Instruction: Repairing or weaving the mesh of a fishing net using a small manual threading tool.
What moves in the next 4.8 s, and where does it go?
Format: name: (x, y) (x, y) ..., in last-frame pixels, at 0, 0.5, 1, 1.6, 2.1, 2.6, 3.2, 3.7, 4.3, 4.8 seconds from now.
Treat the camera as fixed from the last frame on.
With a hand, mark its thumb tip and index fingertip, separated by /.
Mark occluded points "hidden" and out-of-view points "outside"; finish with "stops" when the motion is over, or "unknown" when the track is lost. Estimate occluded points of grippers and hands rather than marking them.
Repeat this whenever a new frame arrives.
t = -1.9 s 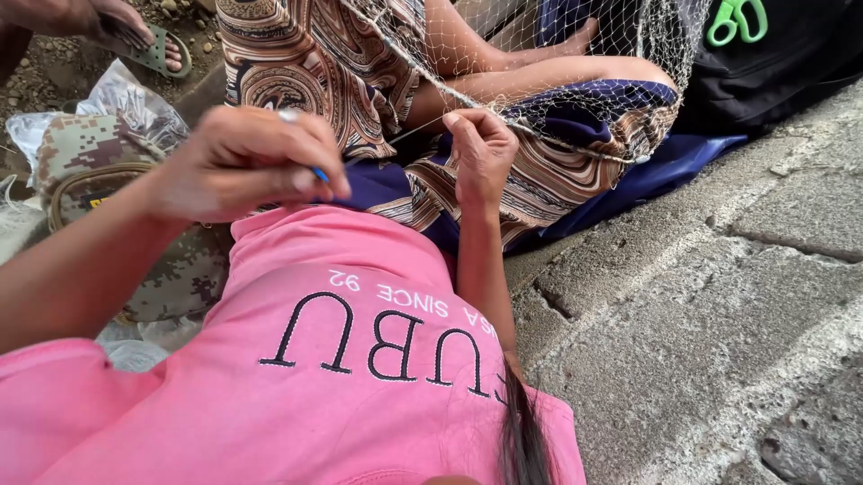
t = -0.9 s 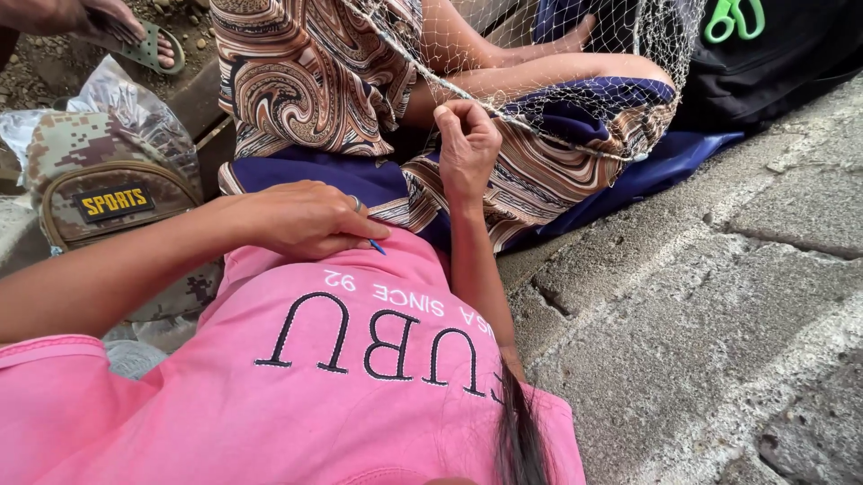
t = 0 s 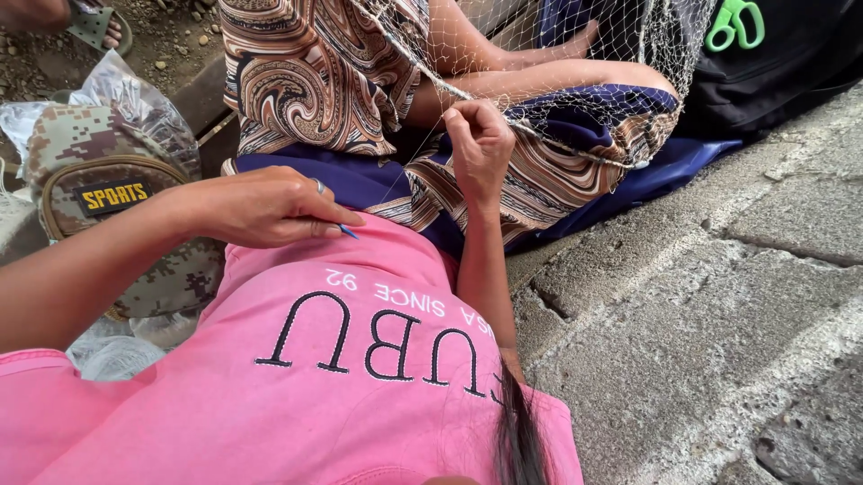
blue netting needle: (343, 229) (385, 174) (430, 108) (470, 120) (330, 158) (421, 226) (454, 147) (451, 49) (482, 61) (452, 93)
white fishing net: (556, 74) (557, 71) (561, 74) (562, 77) (561, 75) (562, 72) (560, 68) (589, 79) (570, 80) (573, 86)
left hand: (338, 232)/(369, 229) (370, 210)/(398, 212) (414, 110)/(426, 96) (468, 106)/(478, 106) (316, 162)/(340, 161) (415, 219)/(421, 242) (477, 135)/(479, 170) (505, 9)/(544, 23) (445, 57)/(456, 58) (476, 97)/(461, 87)
right hand: (450, 109)/(447, 116) (462, 109)/(460, 116) (488, 109)/(455, 121) (475, 113)/(464, 138) (466, 118)/(444, 114) (449, 113)/(446, 120) (526, 108)/(520, 103) (459, 69)/(460, 57) (454, 102)/(450, 99) (445, 111)/(446, 109)

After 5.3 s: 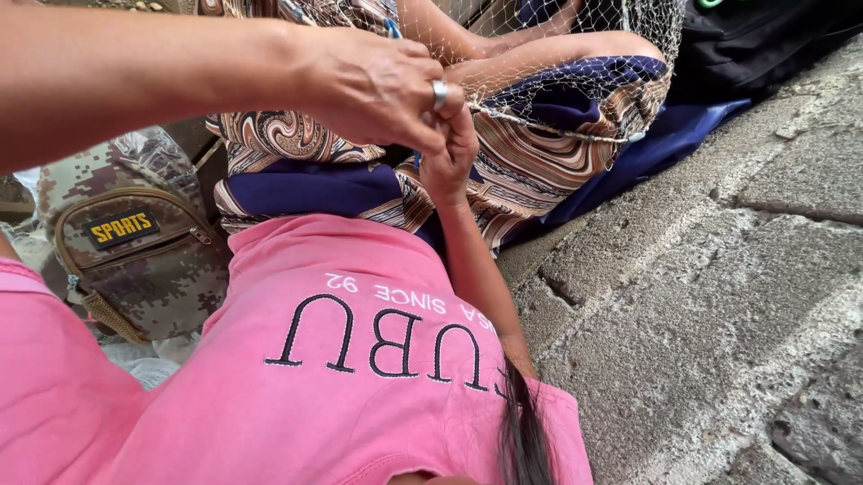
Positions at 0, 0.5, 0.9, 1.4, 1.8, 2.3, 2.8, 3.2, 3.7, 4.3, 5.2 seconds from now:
blue netting needle: (420, 122) (416, 169) (525, 248) (563, 296) (563, 289) (384, 89) (382, 104) (436, 97) (438, 90) (440, 83) hidden
white fishing net: (546, 61) (535, 57) (528, 56) (529, 60) (528, 58) (530, 57) (530, 57) (537, 56) (552, 48) (559, 50) (561, 59)
left hand: (407, 131)/(424, 138) (418, 224)/(411, 227) (503, 248)/(530, 232) (548, 298)/(573, 285) (546, 294)/(573, 278) (358, 90)/(374, 74) (354, 109)/(370, 99) (409, 98)/(428, 83) (455, 96)/(448, 88) (423, 64)/(467, 63) (541, 3)/(524, 20)
right hand: (429, 117)/(431, 111) (420, 100)/(418, 99) (416, 95)/(416, 82) (418, 97)/(423, 81) (422, 101)/(422, 89) (421, 109)/(418, 103) (410, 111)/(410, 112) (416, 103)/(417, 103) (401, 99)/(414, 103) (399, 88)/(400, 83) (406, 82)/(403, 76)

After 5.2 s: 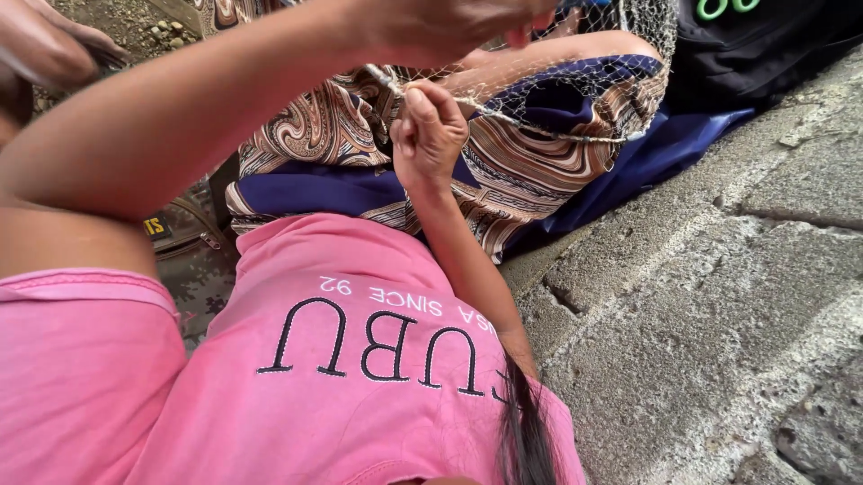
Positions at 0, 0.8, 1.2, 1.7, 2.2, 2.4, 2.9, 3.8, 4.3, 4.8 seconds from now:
blue netting needle: hidden (302, 72) (343, 97) (297, 200) (315, 208) (338, 234) (366, 218) (395, 153) (412, 117) (439, 278)
white fishing net: (560, 70) (528, 64) (528, 64) (522, 60) (522, 57) (524, 58) (527, 57) (536, 66) (537, 65) (526, 64)
left hand: (534, 15)/(520, 33) (396, 145)/(396, 154) (409, 175)/(402, 186) (292, 205)/(328, 205) (308, 215)/(325, 189) (330, 235)/(351, 216) (361, 223)/(387, 208) (395, 56)/(375, 76) (401, 124)/(425, 125) (423, 279)/(439, 278)
right hand: (410, 93)/(408, 88) (406, 119)/(403, 114) (403, 119)/(405, 112) (400, 112)/(399, 112) (400, 116)/(400, 116) (406, 111)/(404, 112) (414, 97)/(410, 93) (430, 115)/(403, 108) stops

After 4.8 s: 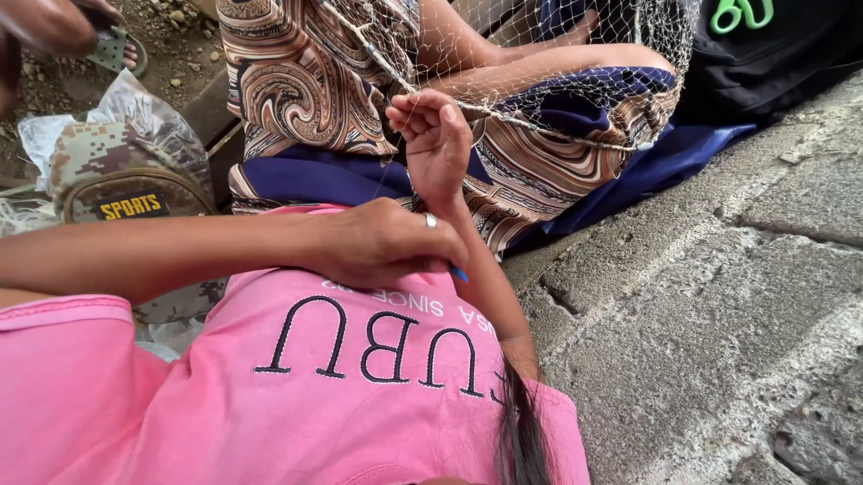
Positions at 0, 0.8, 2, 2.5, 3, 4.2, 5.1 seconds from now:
blue netting needle: (454, 271) (394, 79) hidden hidden (423, 42) (440, 17) (474, 55)
left hand: (439, 271)/(454, 271) (372, 77)/(399, 77) unknown
right hand: (450, 108)/(420, 99) (457, 101)/(458, 92) (450, 94)/(450, 94) (454, 99)/(457, 91) (461, 106)/(464, 100) stops

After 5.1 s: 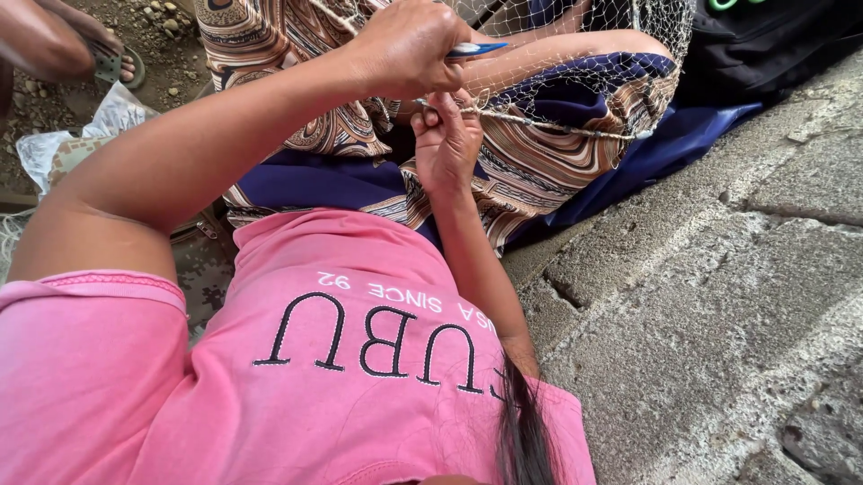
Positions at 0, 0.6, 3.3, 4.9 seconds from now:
blue netting needle: (465, 50) (443, 93) (399, 125) (399, 125)
white fishing net: (553, 61) (548, 58) (537, 52) (536, 47)
left hand: (452, 72)/(449, 75) (459, 101)/(432, 80) outside/(61, 80) outside/(87, 64)

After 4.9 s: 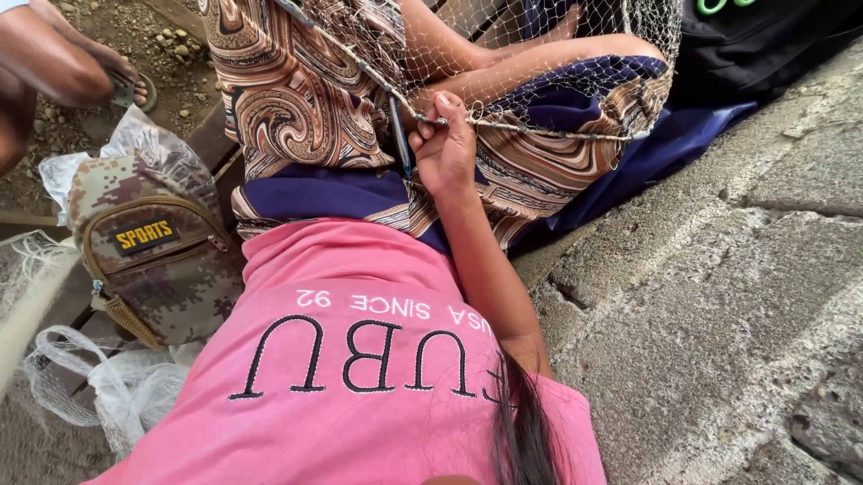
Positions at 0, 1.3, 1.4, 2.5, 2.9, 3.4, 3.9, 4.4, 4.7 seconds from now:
left hand: (19, 33)/(106, 93) (110, 32)/(106, 102) (100, 38)/(105, 91) (107, 82)/(132, 101) (104, 53)/(125, 92) (91, 48)/(117, 82) (86, 68)/(126, 86) (97, 74)/(132, 88) (85, 73)/(130, 81)

